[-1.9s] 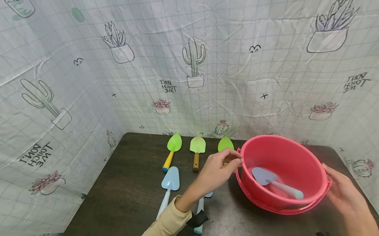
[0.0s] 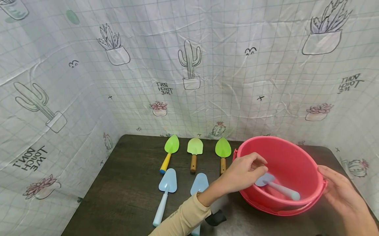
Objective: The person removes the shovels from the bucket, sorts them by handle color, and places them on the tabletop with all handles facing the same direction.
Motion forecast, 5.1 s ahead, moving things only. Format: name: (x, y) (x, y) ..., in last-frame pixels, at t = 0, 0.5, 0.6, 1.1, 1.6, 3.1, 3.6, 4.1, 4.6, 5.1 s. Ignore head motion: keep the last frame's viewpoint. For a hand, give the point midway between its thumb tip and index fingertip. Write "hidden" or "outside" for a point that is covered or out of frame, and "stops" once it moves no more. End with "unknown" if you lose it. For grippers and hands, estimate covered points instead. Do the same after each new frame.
light blue toy shovel: (272, 184) (272, 184) (272, 184) (272, 184) (272, 184) (272, 184) (272, 184) (272, 184) (264, 166) (269, 170)
left hand: (272, 166) (277, 169) (278, 171) (283, 175) (286, 184) (296, 186) (298, 188) (300, 193) (291, 195) (284, 189)

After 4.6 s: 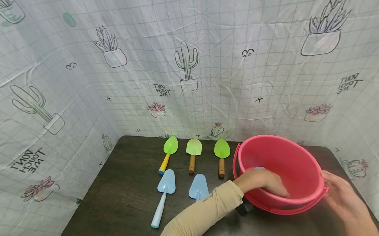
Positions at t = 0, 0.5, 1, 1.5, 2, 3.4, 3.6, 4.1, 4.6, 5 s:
light blue toy shovel: (260, 169) (265, 176) (269, 184) (274, 191) (271, 194) (266, 187) (265, 182) (266, 172) (262, 162) (247, 156)
left hand: (289, 197) (281, 191) (278, 183) (276, 177) (276, 178) (280, 165) (278, 161) (268, 150) (252, 145) (241, 143)

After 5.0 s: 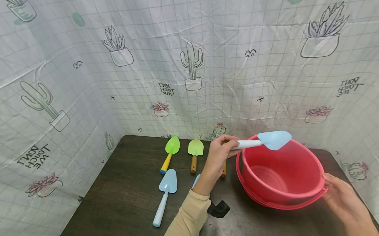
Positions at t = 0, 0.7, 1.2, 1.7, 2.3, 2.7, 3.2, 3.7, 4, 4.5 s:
light blue toy shovel: (260, 142) (243, 140) (237, 142) (237, 143) (240, 145) (237, 148) (248, 159) (250, 163) (253, 169) (243, 164)
red plastic bucket: (281, 171) (282, 172) (282, 171) (282, 170) (285, 170) (287, 170) stops
left hand: (245, 141) (231, 140) (226, 142) (222, 146) (225, 150) (228, 153) (236, 163) (239, 172) (244, 180) (245, 179)
right hand: (325, 173) (325, 173) (325, 173) (326, 172) (329, 172) (331, 171) stops

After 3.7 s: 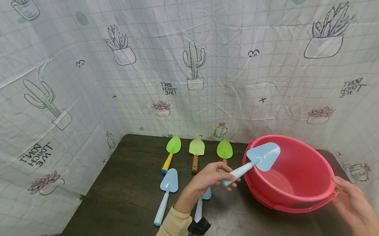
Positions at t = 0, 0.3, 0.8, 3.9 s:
light blue toy shovel: (251, 165) (254, 171) (244, 165) (232, 207)
left hand: (239, 173) (244, 182) (245, 180) (241, 223)

